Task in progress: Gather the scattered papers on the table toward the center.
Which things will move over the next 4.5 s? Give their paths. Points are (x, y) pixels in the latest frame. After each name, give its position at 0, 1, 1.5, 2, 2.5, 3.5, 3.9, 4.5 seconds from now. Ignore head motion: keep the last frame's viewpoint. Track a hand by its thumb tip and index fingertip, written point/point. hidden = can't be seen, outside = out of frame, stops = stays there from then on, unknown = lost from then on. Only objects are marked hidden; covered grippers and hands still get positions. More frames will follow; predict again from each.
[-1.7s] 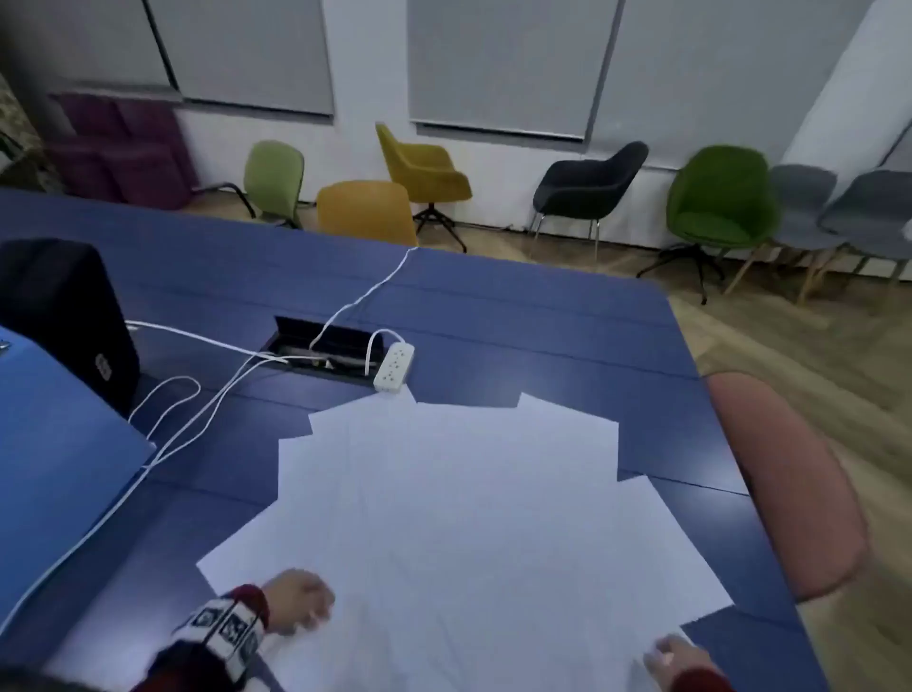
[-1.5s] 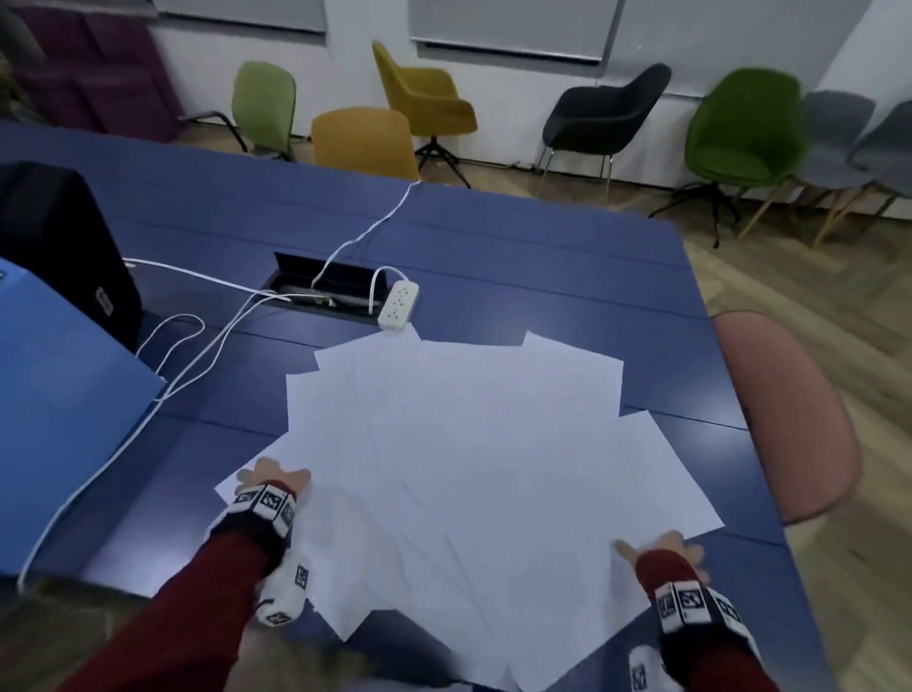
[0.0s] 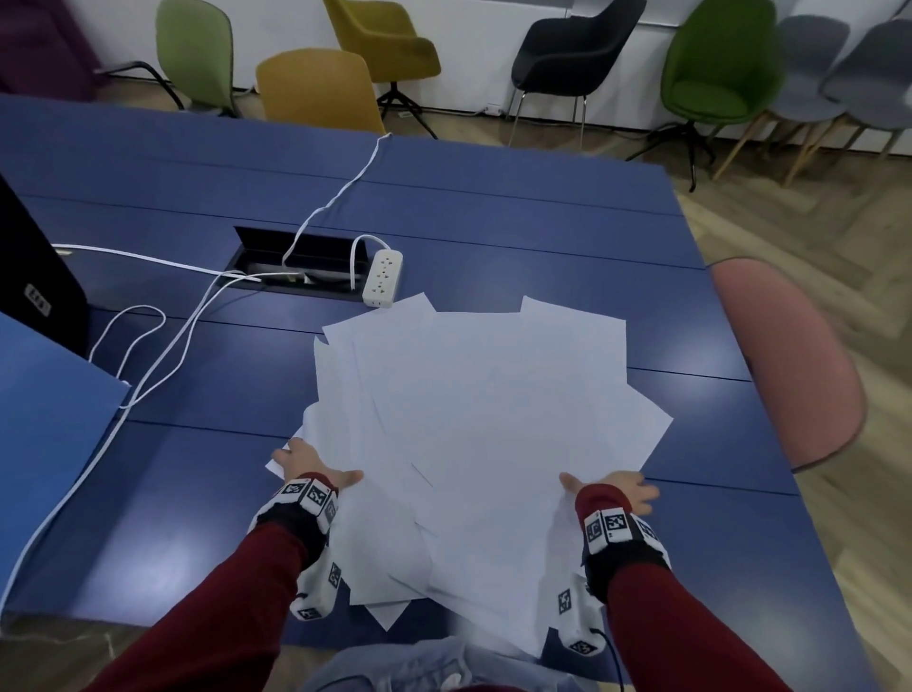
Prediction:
stack of white paper sheets: (470, 457) (480, 457) (479, 465) (475, 476) (476, 475) (468, 480) stops
left hand: (362, 478)/(294, 457) (367, 474)/(308, 469) (353, 472)/(324, 460) (374, 457)/(350, 463) (380, 467)/(350, 458) (358, 448)/(365, 456) (361, 475)/(345, 472) (364, 471)/(344, 469)
right hand: (555, 468)/(620, 491) (568, 476)/(630, 496) (592, 480)/(612, 477) (569, 473)/(597, 465) (591, 443)/(602, 433) (616, 469)/(639, 476) (614, 465)/(660, 488) (607, 493)/(628, 485)

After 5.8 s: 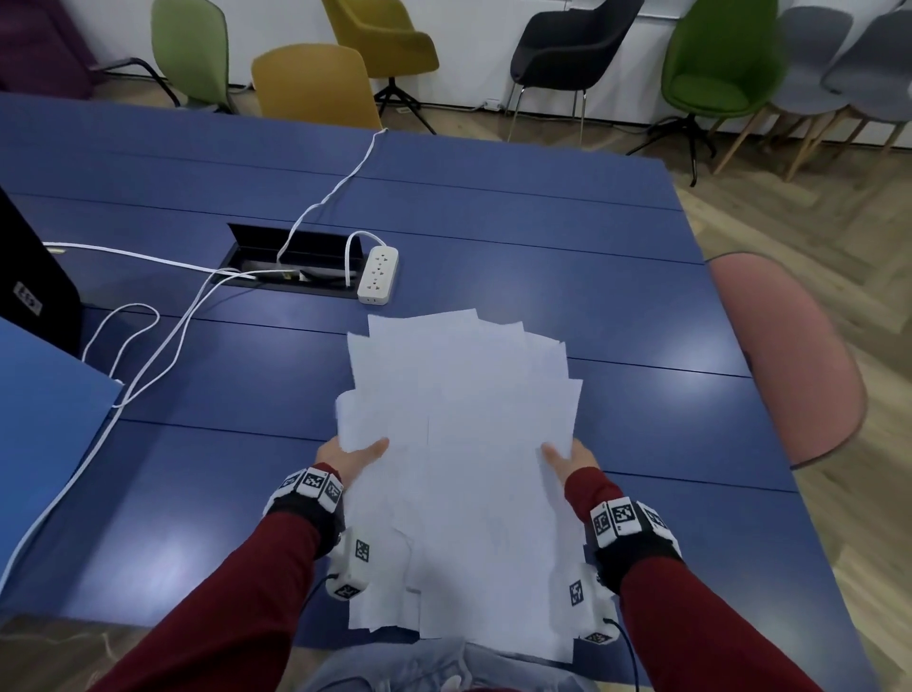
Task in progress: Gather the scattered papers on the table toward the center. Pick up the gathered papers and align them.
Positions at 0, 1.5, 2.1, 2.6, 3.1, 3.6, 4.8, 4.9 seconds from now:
stack of white paper sheets: (460, 481) (477, 477) (478, 478) (488, 439) (472, 484) (530, 205) (516, 289) (511, 300)
left hand: (387, 444)/(367, 444) (437, 434)/(424, 432) (403, 471)/(406, 454) (401, 437)/(403, 428) (414, 470)/(398, 460) (436, 332)/(426, 295) (440, 364)/(437, 320) (433, 362)/(431, 321)
right hand: (547, 446)/(556, 447) (522, 460)/(532, 451) (516, 471)/(535, 463) (565, 428)/(580, 418) (534, 480)/(543, 467) (588, 340)/(596, 331) (579, 356)/(588, 338) (584, 364)/(591, 346)

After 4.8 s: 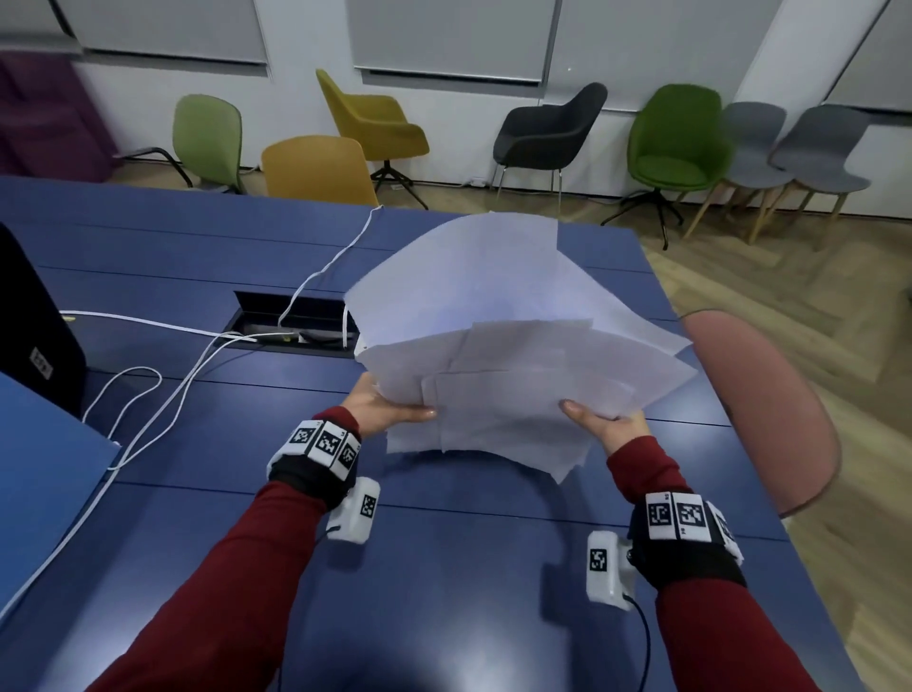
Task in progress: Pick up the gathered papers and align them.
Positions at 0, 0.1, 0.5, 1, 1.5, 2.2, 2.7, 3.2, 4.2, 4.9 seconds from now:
stack of white paper sheets: (502, 347) (497, 356) (501, 364) (503, 373) (496, 394) (494, 393) (495, 404) (487, 422) (482, 391) (502, 377)
left hand: (433, 418)/(430, 376) (427, 416)/(424, 377) (442, 400)/(436, 368) (467, 397)/(436, 362) (440, 402)/(433, 374) (454, 367)/(444, 356) (429, 320)/(411, 347) (439, 339)/(415, 344) (354, 350)/(362, 346) (441, 393)/(435, 353)
right hand: (562, 407)/(570, 390) (567, 415)/(574, 398) (551, 395)/(563, 376) (546, 399)/(561, 384) (566, 423)/(568, 406) (543, 422)/(547, 407) (535, 420)/(541, 409) (530, 431)/(543, 423) (539, 413)/(548, 409) (559, 375)/(565, 371)

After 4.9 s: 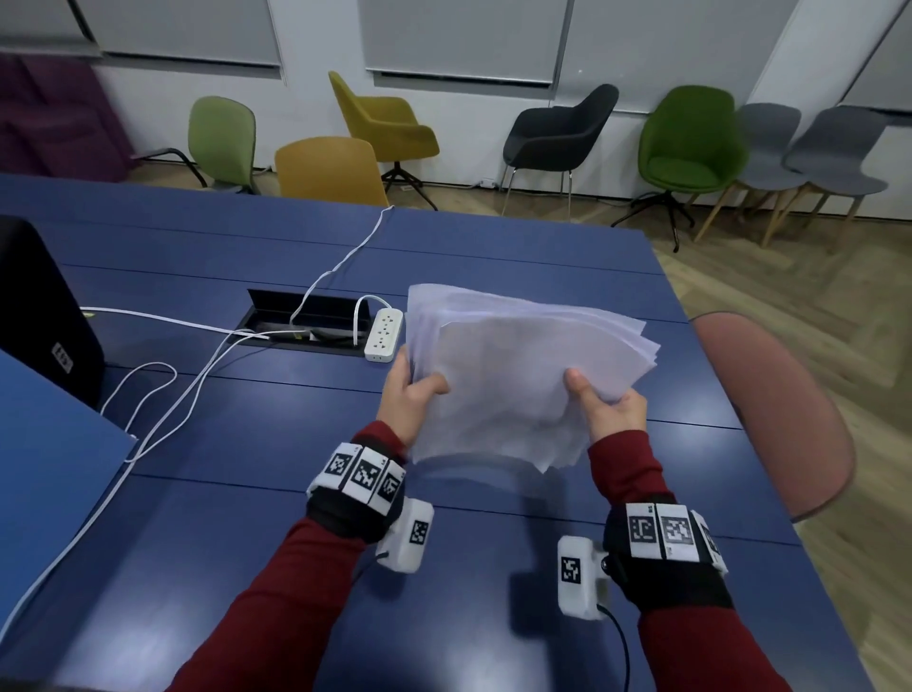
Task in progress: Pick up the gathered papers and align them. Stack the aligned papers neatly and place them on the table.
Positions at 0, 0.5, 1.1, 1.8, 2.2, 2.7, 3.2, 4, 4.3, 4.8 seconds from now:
stack of white paper sheets: (513, 375) (514, 406) (503, 381) (507, 394) (501, 388) (499, 420) (504, 418) (500, 419) (498, 412) (491, 425)
left hand: (453, 391)/(447, 351) (451, 324)/(453, 356) (469, 336)/(437, 314) (478, 363)/(485, 354) (398, 358)/(385, 345) (439, 392)/(429, 396) (434, 368)/(421, 382) (434, 371)/(407, 392) (449, 401)/(425, 395) (414, 425)/(417, 406)
right hand: (570, 374)/(576, 370) (593, 352)/(590, 376) (553, 359)/(559, 355) (550, 359)/(554, 367) (593, 379)/(587, 371) (580, 384)/(580, 404) (586, 393)/(589, 398) (580, 388)/(585, 400) (562, 396)/(570, 398) (556, 420)/(562, 421)

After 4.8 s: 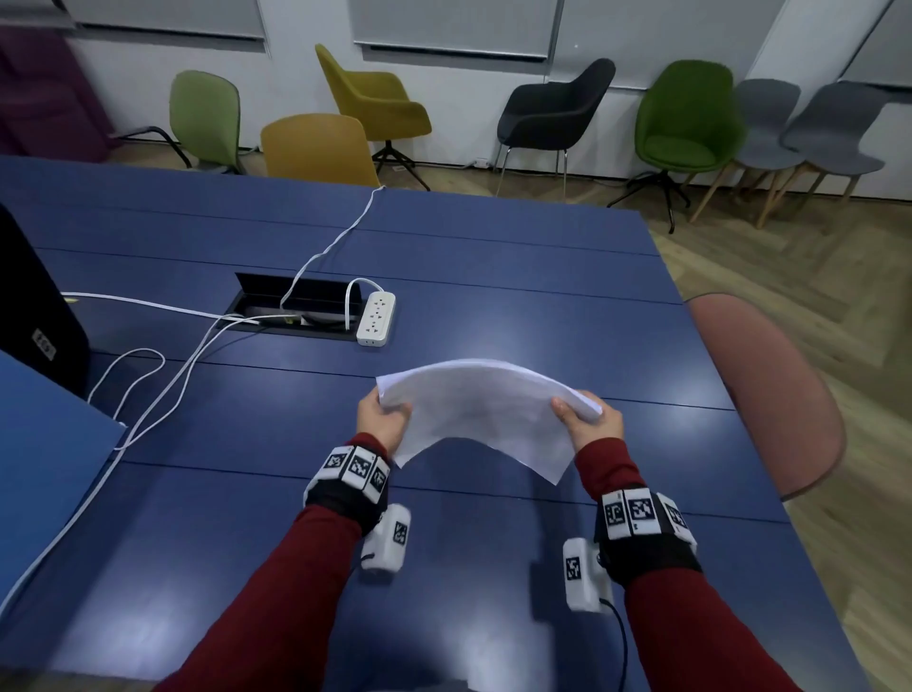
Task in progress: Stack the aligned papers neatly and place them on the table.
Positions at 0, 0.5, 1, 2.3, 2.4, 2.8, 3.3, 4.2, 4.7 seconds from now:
stack of white paper sheets: (484, 408) (503, 401) (504, 383) (500, 394) (500, 393) (495, 392) (495, 397) (477, 422) (483, 430)
left hand: (408, 410)/(410, 390) (467, 379)/(478, 364) (435, 342)/(438, 332) (439, 332)/(422, 320) (430, 337)/(431, 333) (420, 339)/(426, 344) (478, 327)/(467, 331) (408, 430)/(399, 415) (408, 423)/(404, 415)
right hand: (550, 403)/(556, 404) (543, 365)/(549, 384) (571, 353)/(568, 359) (567, 344)/(556, 342) (567, 340)/(554, 339) (564, 342)/(554, 341) (532, 347)/(550, 365) (558, 403)/(549, 399) (579, 390)/(559, 399)

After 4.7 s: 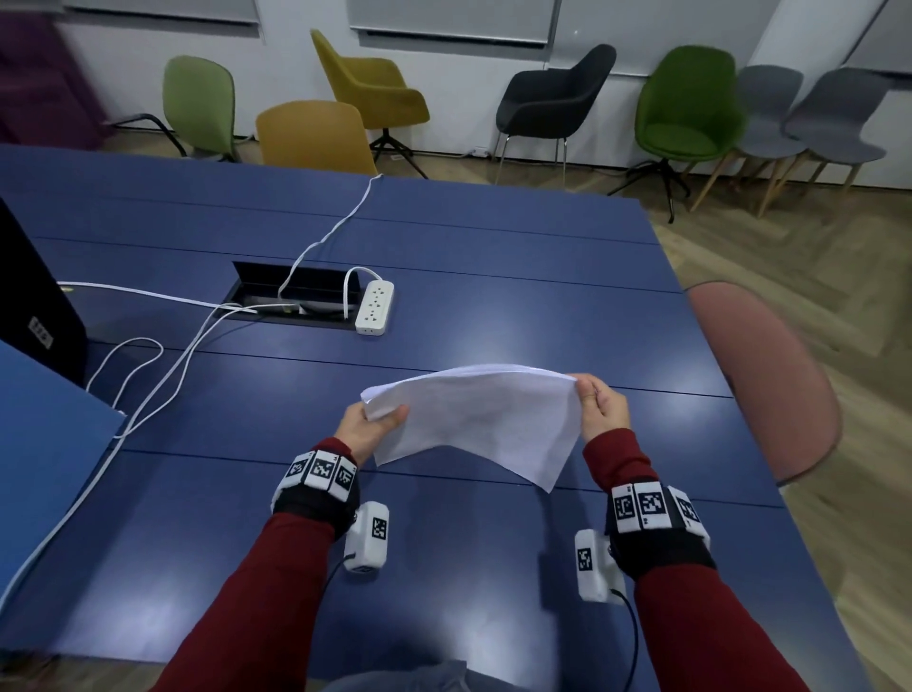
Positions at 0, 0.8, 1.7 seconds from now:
stack of white paper sheets: (482, 417) (504, 333) (501, 411)
left hand: (407, 410)/(403, 402) (426, 293)/(408, 273) (454, 453)/(452, 443)
right hand: (577, 377)/(557, 385) (583, 349)/(568, 341) (556, 409)/(548, 406)

